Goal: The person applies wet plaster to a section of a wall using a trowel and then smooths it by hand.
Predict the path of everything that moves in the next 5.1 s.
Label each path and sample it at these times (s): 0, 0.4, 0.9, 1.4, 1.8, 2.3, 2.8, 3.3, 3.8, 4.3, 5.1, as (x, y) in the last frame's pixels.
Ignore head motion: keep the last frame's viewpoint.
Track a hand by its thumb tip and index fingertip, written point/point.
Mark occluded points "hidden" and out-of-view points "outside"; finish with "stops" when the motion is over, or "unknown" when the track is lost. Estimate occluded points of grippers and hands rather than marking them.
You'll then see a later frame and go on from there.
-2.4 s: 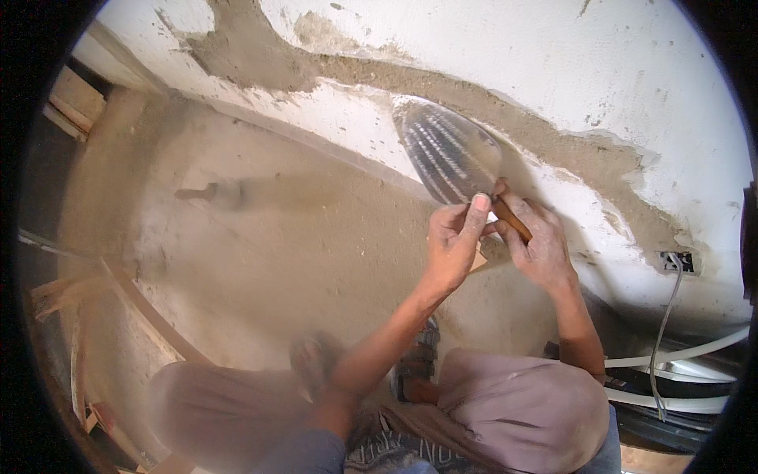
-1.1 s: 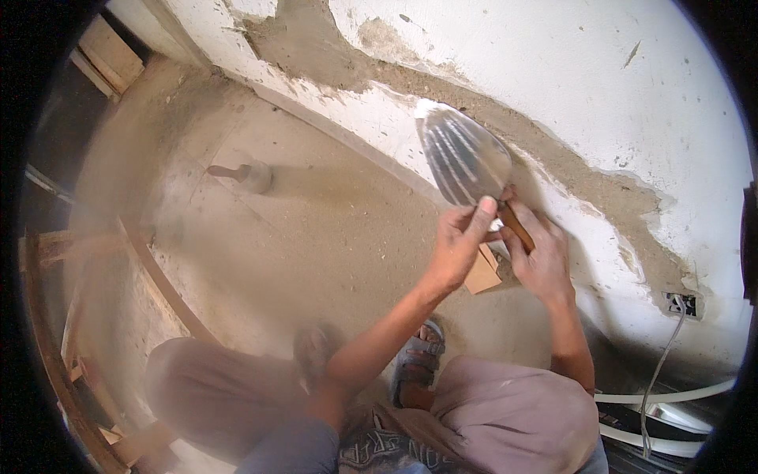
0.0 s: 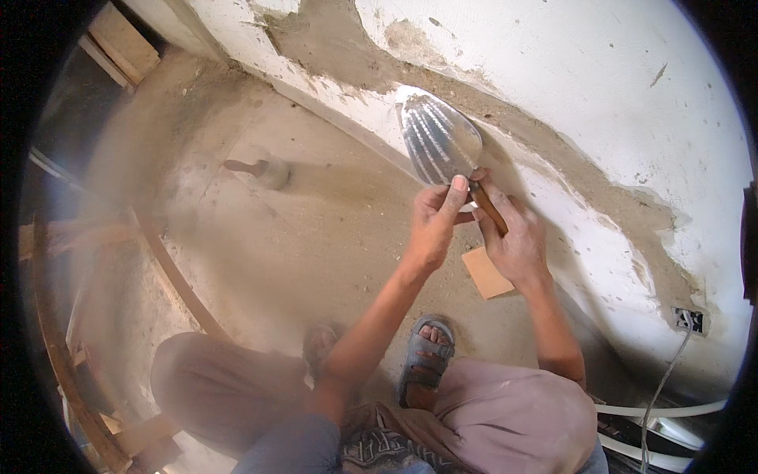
metal trowel with wooden handle: (448, 152) (442, 141) (432, 188) (576, 269) (601, 189) (397, 91) (438, 84) (388, 104) (428, 77) (412, 90) (446, 90)
left hand: (456, 178)/(477, 176) (450, 167)/(477, 165) (354, 170)/(356, 165) (529, 182)/(516, 137) (299, 144)/(303, 133) (274, 187)/(291, 164) (307, 175)/(322, 163) (287, 184)/(300, 174) (398, 156)/(388, 134) (395, 143)/(385, 131) (342, 185)/(376, 171)
right hand: (475, 211)/(481, 172) (478, 207)/(481, 163) (465, 236)/(471, 205) (537, 320)/(527, 303) (544, 221)/(520, 214) (386, 141)/(392, 147) (393, 136)/(398, 137) (368, 141)/(375, 154) (390, 131)/(398, 137) (374, 125)/(383, 135) (393, 148)/(393, 158)

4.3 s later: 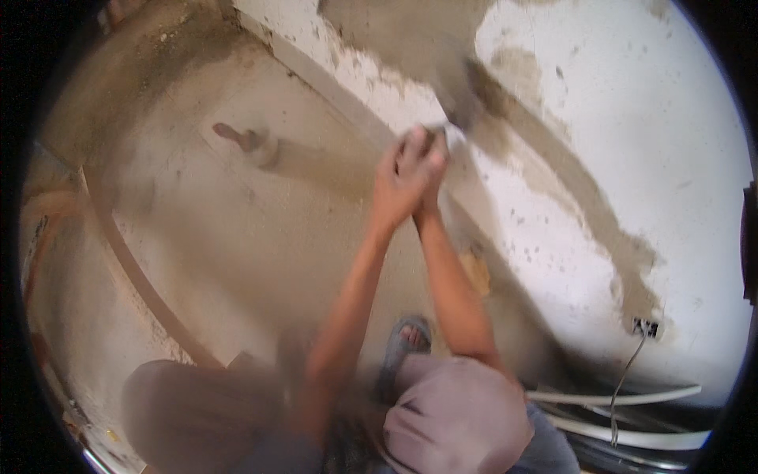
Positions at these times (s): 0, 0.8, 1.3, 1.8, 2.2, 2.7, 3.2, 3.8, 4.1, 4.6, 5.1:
metal trowel with wooden handle: (455, 100) (503, 117) (400, 94) (387, 272) (407, 284) (403, 283) (410, 279) (418, 261) (390, 171) outside (347, 1)
left hand: (434, 149)/(408, 130) (356, 178)/(383, 168) (316, 180)/(334, 166) (444, 105)/(411, 79) (403, 21)/(363, 9) outside (346, 95)/(352, 88) (351, 80)/(383, 48) (280, 27)/(278, 11) (253, 106)/(259, 99) (328, 71)/(339, 65)
right hand: (405, 123)/(407, 134) (437, 155)/(429, 163) (395, 136)/(398, 149) (392, 308)/(392, 306) (401, 328)/(401, 320) (400, 326)/(397, 321) (403, 323)/(400, 314) (401, 331)/(410, 308) (373, 242)/(382, 217) (309, 43)/(326, 45) (300, 50)/(319, 47)

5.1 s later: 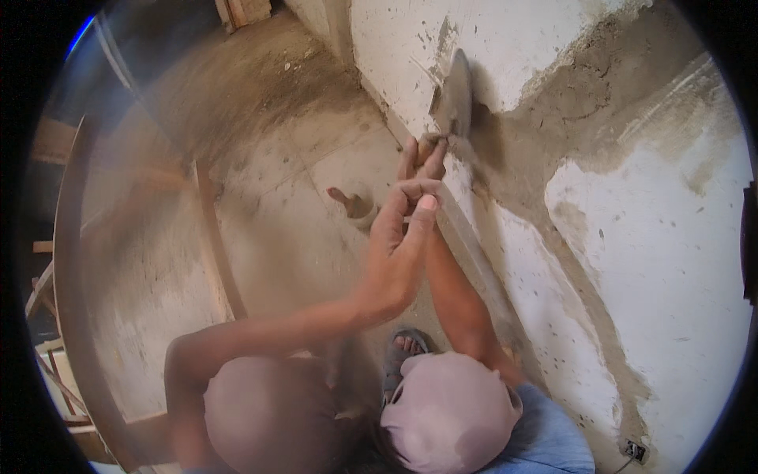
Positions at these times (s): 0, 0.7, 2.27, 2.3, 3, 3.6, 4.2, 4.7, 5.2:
metal trowel with wooden handle: (457, 104) (480, 117) (454, 53) (441, 59) (499, 90) (465, 146) (457, 139) (443, 152) (449, 140)
left hand: (431, 201)/(440, 191) (310, 139)/(308, 123) (326, 186)/(289, 187) (326, 187)/(290, 189) (356, 191)/(345, 185) (440, 203)/(447, 200) (408, 183)/(428, 174) (414, 201)/(423, 191) (413, 196)/(420, 184)
right hand: (412, 142)/(428, 142) (414, 142)/(426, 141) (435, 106)/(449, 110) (432, 107)/(447, 110) (458, 147)/(468, 147) (428, 187)/(436, 201) (412, 184)/(425, 183) (404, 186)/(414, 193) (402, 181)/(412, 188)

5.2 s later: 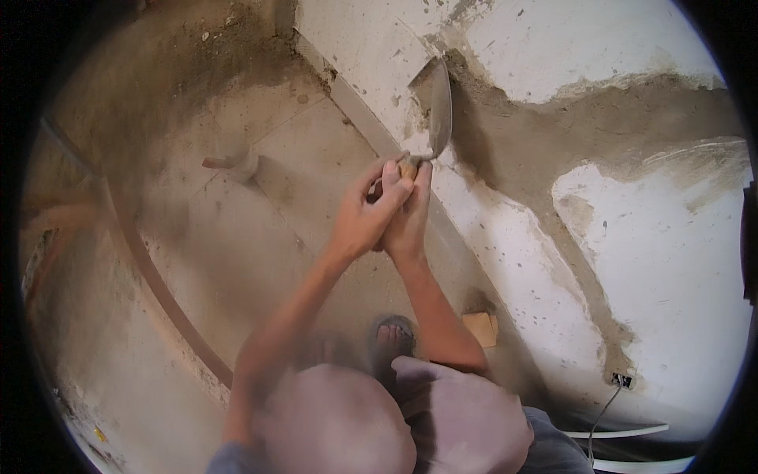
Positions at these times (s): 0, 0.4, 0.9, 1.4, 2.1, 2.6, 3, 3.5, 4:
metal trowel with wooden handle: (439, 118) (424, 125) (435, 137) (436, 127) (429, 151) (431, 140) (457, 132) (431, 123) (520, 150)
left hand: (403, 186)/(400, 167) (403, 185)/(402, 168) (409, 192)/(405, 176) (424, 189)/(419, 169) (421, 205)/(416, 190) (421, 205)/(419, 190) (434, 202)/(432, 189) (427, 191)/(427, 181) (457, 219)/(445, 181)
right hand: (386, 167)/(391, 173) (387, 168)/(394, 169) (393, 177)/(399, 179) (405, 176)/(412, 174) (404, 187)/(410, 189) (406, 193)/(411, 194) (416, 187)/(421, 191) (414, 185)/(413, 189) (468, 201)/(461, 194)

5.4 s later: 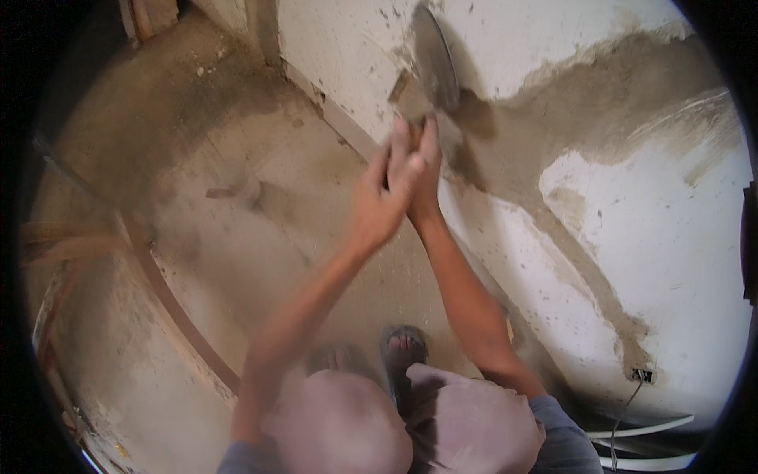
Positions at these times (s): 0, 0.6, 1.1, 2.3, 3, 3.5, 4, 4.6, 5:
metal trowel with wooden handle: (437, 71) (430, 66) (448, 63) (431, 99) (459, 138) (427, 174) (501, 159) (455, 152) (490, 176)
left hand: (422, 160)/(397, 136) (417, 147)/(393, 125) (448, 165)/(412, 125) (343, 185)/(342, 171) (408, 193)/(417, 184) (421, 205)/(436, 217) (371, 211)/(397, 213) (350, 209)/(372, 209) (348, 208)/(370, 207)
right hand: (400, 122)/(412, 117) (394, 115)/(406, 118) (411, 119)/(421, 121) (412, 151)/(412, 152) (435, 191)/(431, 187) (425, 220)/(433, 203) (438, 205)/(440, 198) (426, 203)/(428, 203) (449, 223)/(451, 223)

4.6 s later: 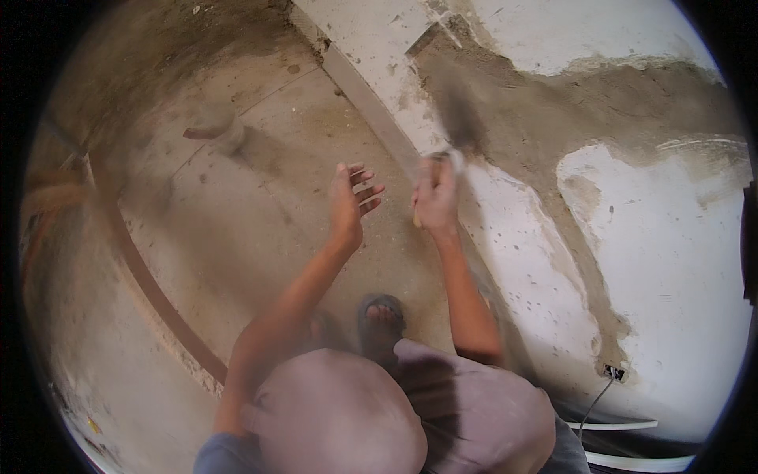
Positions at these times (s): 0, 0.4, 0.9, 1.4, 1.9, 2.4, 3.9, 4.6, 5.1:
metal trowel with wooden handle: (459, 121) (497, 150) (528, 155) (475, 152) (489, 149) (496, 146) (547, 157) (549, 164) (529, 164)
left hand: (338, 166)/(360, 169) (336, 164)/(358, 167) (343, 165)/(364, 166) (328, 180)/(347, 178) unknown
right hand: (422, 168)/(423, 169) (448, 192)/(447, 193) (478, 196)/(476, 196) (469, 211)/(478, 210) (475, 206)/(485, 204) (477, 202)/(485, 202) (515, 216)/(528, 208) (528, 222)/(545, 212) (540, 227)/(554, 216)

